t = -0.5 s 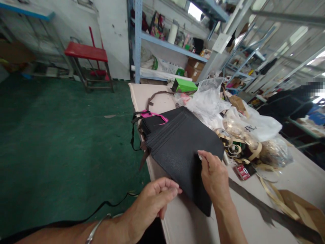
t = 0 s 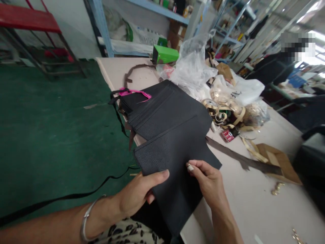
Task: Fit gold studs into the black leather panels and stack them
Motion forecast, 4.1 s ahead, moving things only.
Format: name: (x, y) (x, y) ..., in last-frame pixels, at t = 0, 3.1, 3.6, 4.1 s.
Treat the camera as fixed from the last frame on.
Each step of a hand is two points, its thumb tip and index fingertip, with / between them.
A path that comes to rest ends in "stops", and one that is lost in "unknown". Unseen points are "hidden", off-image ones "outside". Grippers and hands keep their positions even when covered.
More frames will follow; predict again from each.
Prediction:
black leather panel: (175, 169) (245, 210) (228, 204) (222, 200)
left hand: (169, 173)/(168, 184) outside/(259, 226) (204, 223)/(226, 214) (199, 223)/(223, 217)
right hand: (189, 166)/(188, 165) (259, 227)/(257, 228) (275, 235)/(267, 230) (300, 228)/(289, 220)

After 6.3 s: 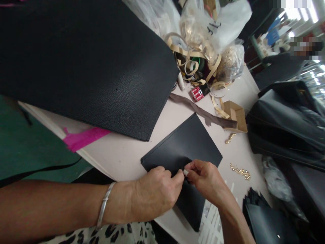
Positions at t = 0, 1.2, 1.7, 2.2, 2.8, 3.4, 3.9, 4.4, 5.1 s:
black leather panel: (184, 161) (207, 188) outside outside outside stops
handful of gold studs: hidden hidden hidden hidden (163, 195) (148, 172) (153, 186) (155, 213) (161, 213)
gold stud: (184, 171) (188, 182) (288, 237) hidden hidden hidden hidden hidden hidden
right hand: (187, 171)/(185, 175) (233, 167)/(228, 165) outside (259, 219)/(269, 216) (186, 205)/(182, 191) (173, 192)/(173, 183) (163, 193)/(159, 188) (176, 206)/(170, 205) (178, 202)/(173, 202)

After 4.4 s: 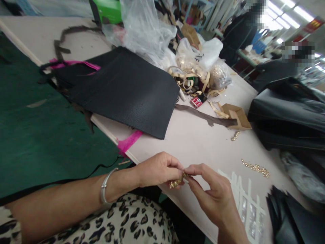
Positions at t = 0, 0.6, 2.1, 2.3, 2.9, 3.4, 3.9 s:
black leather panel: (133, 94) (133, 94) (133, 94) (133, 94) (136, 101) (133, 109) (174, 177)
handful of gold studs: (176, 182) (180, 181) (156, 156) (144, 149) (117, 144) (92, 140) hidden
gold stud: hidden (185, 170) (167, 152) (167, 145) hidden hidden (182, 166)
left hand: (184, 179)/(187, 184) (188, 174)/(190, 180) (161, 152)/(167, 154) (146, 127)/(159, 137) (127, 120)/(126, 134) (121, 132)/(115, 145) (153, 175)/(154, 173)
right hand: (191, 178)/(186, 174) (191, 174)/(188, 172) (168, 158)/(168, 159) (167, 147)/(168, 146) (159, 146)/(163, 145) (179, 154)/(180, 151) (185, 166)/(182, 161)

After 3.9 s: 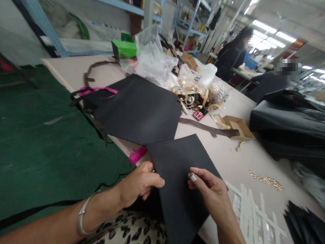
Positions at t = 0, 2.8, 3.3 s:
black leather panel: (183, 186) (196, 174) (202, 177)
gold stud: (190, 176) hidden (201, 182)
left hand: (164, 183)/(164, 182) (180, 200)/(200, 190) (195, 215)/(200, 190)
right hand: (192, 175)/(189, 171) (255, 171)/(251, 169) (221, 174)/(218, 175)

